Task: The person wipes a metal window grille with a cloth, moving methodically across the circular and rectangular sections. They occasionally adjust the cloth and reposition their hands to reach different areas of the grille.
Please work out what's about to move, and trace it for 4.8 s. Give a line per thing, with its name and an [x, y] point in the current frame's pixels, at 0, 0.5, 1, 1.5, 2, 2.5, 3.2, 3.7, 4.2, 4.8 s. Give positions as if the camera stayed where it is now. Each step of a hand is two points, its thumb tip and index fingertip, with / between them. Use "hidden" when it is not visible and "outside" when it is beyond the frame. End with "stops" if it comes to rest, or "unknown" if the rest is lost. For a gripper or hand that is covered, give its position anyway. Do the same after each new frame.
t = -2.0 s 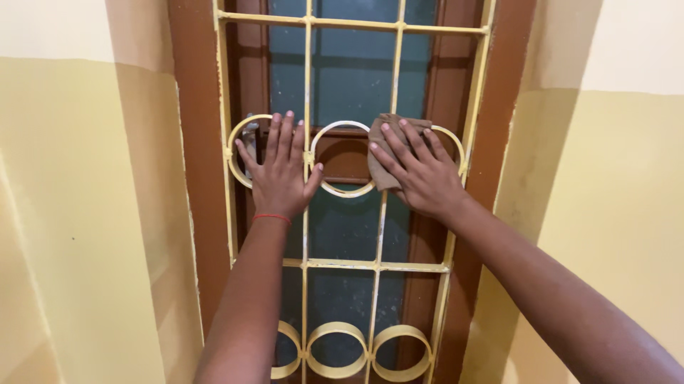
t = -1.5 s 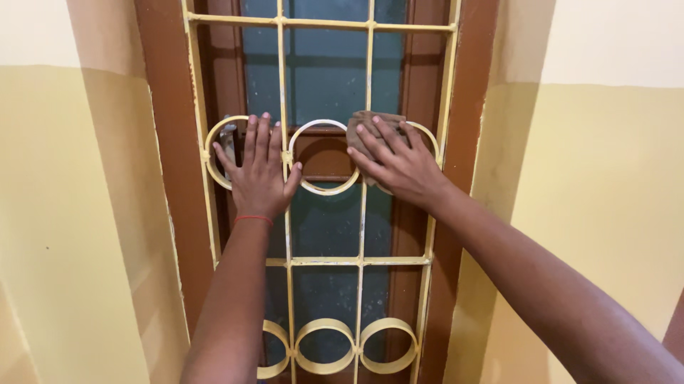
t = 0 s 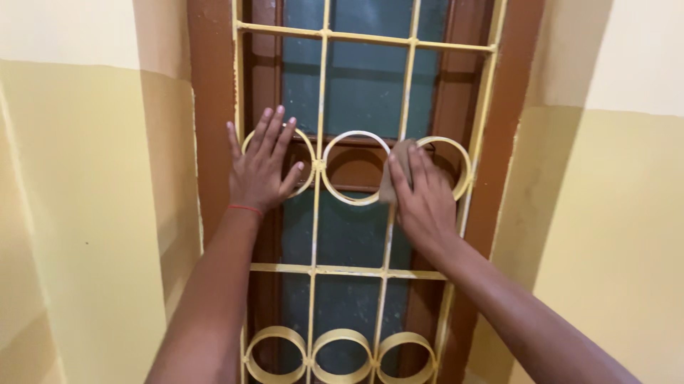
brown cloth: [400, 169] [321, 170] [395, 183] [400, 155] [407, 199] [409, 199] [396, 174] [377, 171] [376, 166] [288, 142]
left hand: [300, 164]/[291, 118] [299, 163]/[291, 120] [298, 164]/[290, 122] [296, 167]/[290, 123] [296, 165]/[290, 123] [293, 166]/[287, 123] [289, 165]/[285, 122] [286, 172]/[287, 129] [262, 173]/[245, 128] [243, 177]/[218, 124]
right hand: [404, 195]/[393, 155] [322, 187]/[309, 153] [399, 224]/[397, 224] [373, 185]/[376, 141] [395, 227]/[383, 191] [400, 227]/[390, 190] [387, 204]/[373, 167] [368, 192]/[359, 154] [375, 184]/[361, 146] [275, 163]/[257, 125]

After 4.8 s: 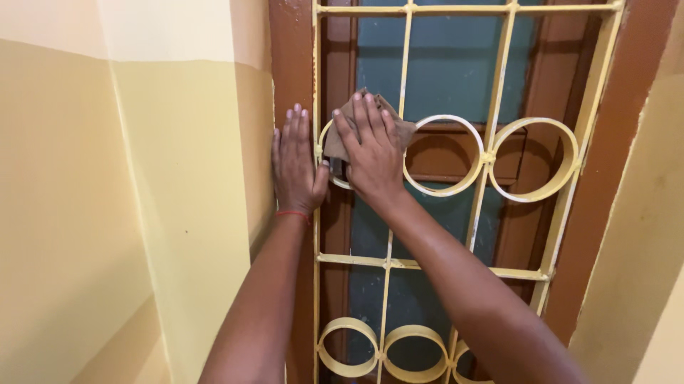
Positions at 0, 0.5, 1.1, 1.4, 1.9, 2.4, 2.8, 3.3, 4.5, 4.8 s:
brown cloth: [369, 128] [350, 153] [410, 139] [398, 190] [385, 254] [354, 160] [310, 64] [316, 34] outside outside
left hand: [323, 165]/[301, 111] [312, 164]/[308, 115] [327, 162]/[307, 113] [330, 164]/[306, 114] [336, 162]/[311, 126] [377, 171]/[327, 137] [345, 94]/[292, 22] [346, 57]/outside outside outside
right hand: [354, 150]/[338, 110] [336, 181]/[315, 154] [392, 173]/[375, 152] [388, 215]/[368, 187] [393, 237]/[371, 216] [381, 129]/[348, 127] [350, 37]/[367, 4] [362, 45]/outside [374, 16]/outside outside

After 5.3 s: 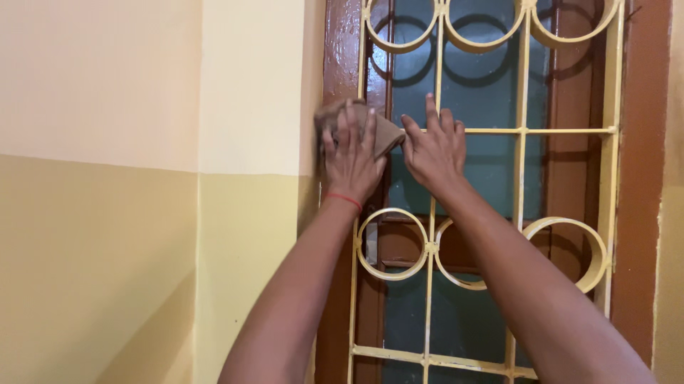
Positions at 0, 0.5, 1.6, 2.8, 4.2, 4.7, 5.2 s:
brown cloth: [358, 130] [356, 109] [360, 47] [356, 96] [364, 27] [363, 91] [359, 35]
left hand: [381, 160]/[369, 113] [399, 135]/[349, 85] [377, 82]/[362, 24] [373, 116]/[353, 72] [382, 57]/[368, 9] [380, 120]/[369, 71] [377, 58]/[360, 11]
right hand: [405, 136]/[404, 116] [403, 130]/[417, 105] [392, 89]/[411, 60] [405, 91]/[418, 63] [407, 81]/[417, 45] [407, 106]/[423, 76] [414, 120]/[417, 74]

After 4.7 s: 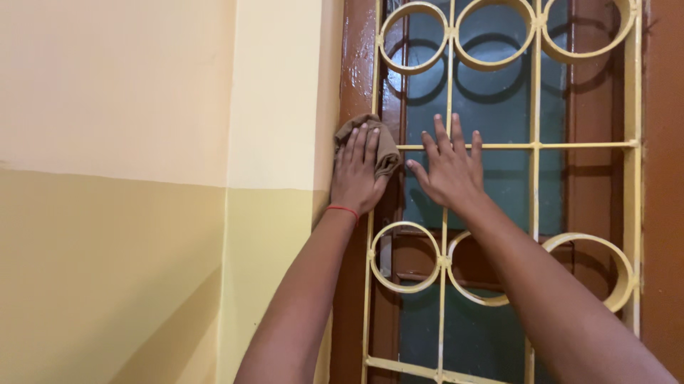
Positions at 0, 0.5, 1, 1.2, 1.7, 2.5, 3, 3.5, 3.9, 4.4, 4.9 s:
brown cloth: [369, 146] [365, 94] [366, 104] [368, 124] [366, 174] [378, 136] [369, 193] [379, 185] [381, 147] [374, 191] [372, 253]
left hand: [384, 172]/[374, 128] [383, 114]/[366, 73] [385, 129]/[372, 84] [384, 154]/[372, 107] [382, 203]/[372, 156] [395, 164]/[383, 118] [384, 225]/[374, 176] [397, 209]/[383, 165] [396, 171]/[384, 128] [389, 221]/[379, 174] [389, 284]/[376, 234]
right hand: [410, 161]/[426, 133] [417, 174]/[420, 131] [417, 181]/[421, 139] [416, 182]/[426, 139] [427, 201]/[427, 149] [430, 200]/[437, 152] [424, 211]/[431, 160] [420, 214]/[440, 162] [433, 216]/[439, 165] [412, 226]/[420, 205] [410, 243]/[416, 223]

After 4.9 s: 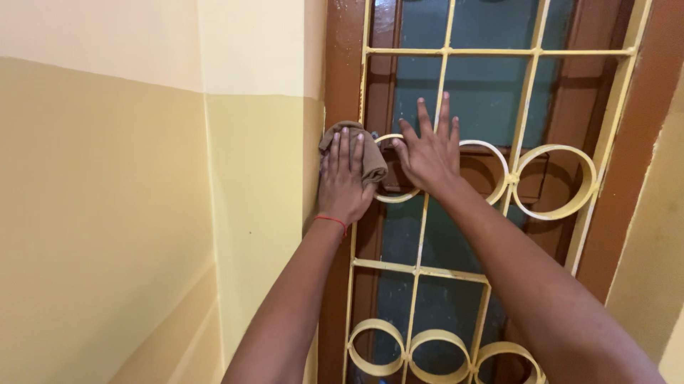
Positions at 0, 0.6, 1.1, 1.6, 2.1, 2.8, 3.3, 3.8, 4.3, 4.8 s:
brown cloth: [355, 153] [360, 78] [357, 141] [357, 163] [355, 124] [355, 138] [350, 174] [350, 155] [353, 220] [348, 175]
left hand: [371, 182]/[359, 133] [377, 109]/[364, 58] [375, 173]/[363, 123] [383, 182]/[357, 141] [380, 150]/[360, 106] [381, 159]/[355, 118] [376, 194]/[353, 156] [373, 179]/[355, 137] [353, 211]/[370, 208] [318, 184]/[353, 182]
right hand: [394, 142]/[401, 120] [394, 148]/[405, 126] [395, 160]/[415, 140] [392, 176]/[417, 132] [401, 184]/[414, 140] [401, 183]/[414, 138] [401, 185]/[412, 140] [404, 186]/[412, 140] [373, 216]/[392, 187] [342, 196]/[351, 155]

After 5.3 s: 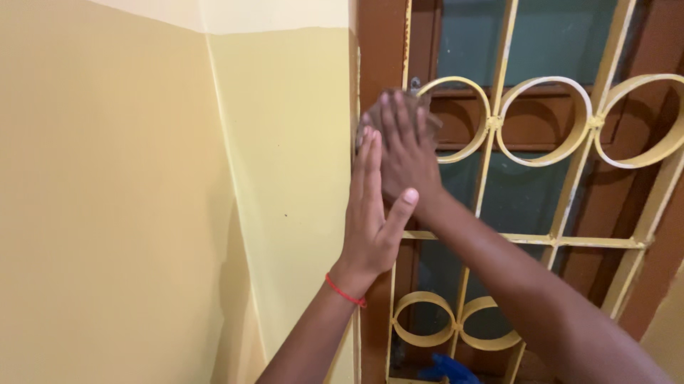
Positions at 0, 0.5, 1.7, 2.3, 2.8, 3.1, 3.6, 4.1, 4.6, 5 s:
brown cloth: [398, 123] [397, 256] [451, 164] [452, 125] [451, 100] [442, 111] [459, 114] [539, 105] [531, 110] [526, 117]
left hand: [413, 190]/[375, 133] [422, 176]/[383, 120] [439, 114]/[410, 65] [419, 115]/[387, 68] [438, 127]/[439, 82] [432, 128]/[437, 78] [440, 116]/[437, 64] [466, 119]/[483, 68] [456, 122]/[481, 72] [455, 113]/[450, 61]
right hand: [362, 158]/[367, 109] [397, 285]/[373, 257] [462, 189]/[436, 163] [427, 145]/[422, 97] [439, 131]/[435, 117] [438, 130]/[446, 118] [462, 134]/[452, 117] [534, 119]/[530, 100] [523, 136]/[522, 125] [543, 138]/[536, 105]

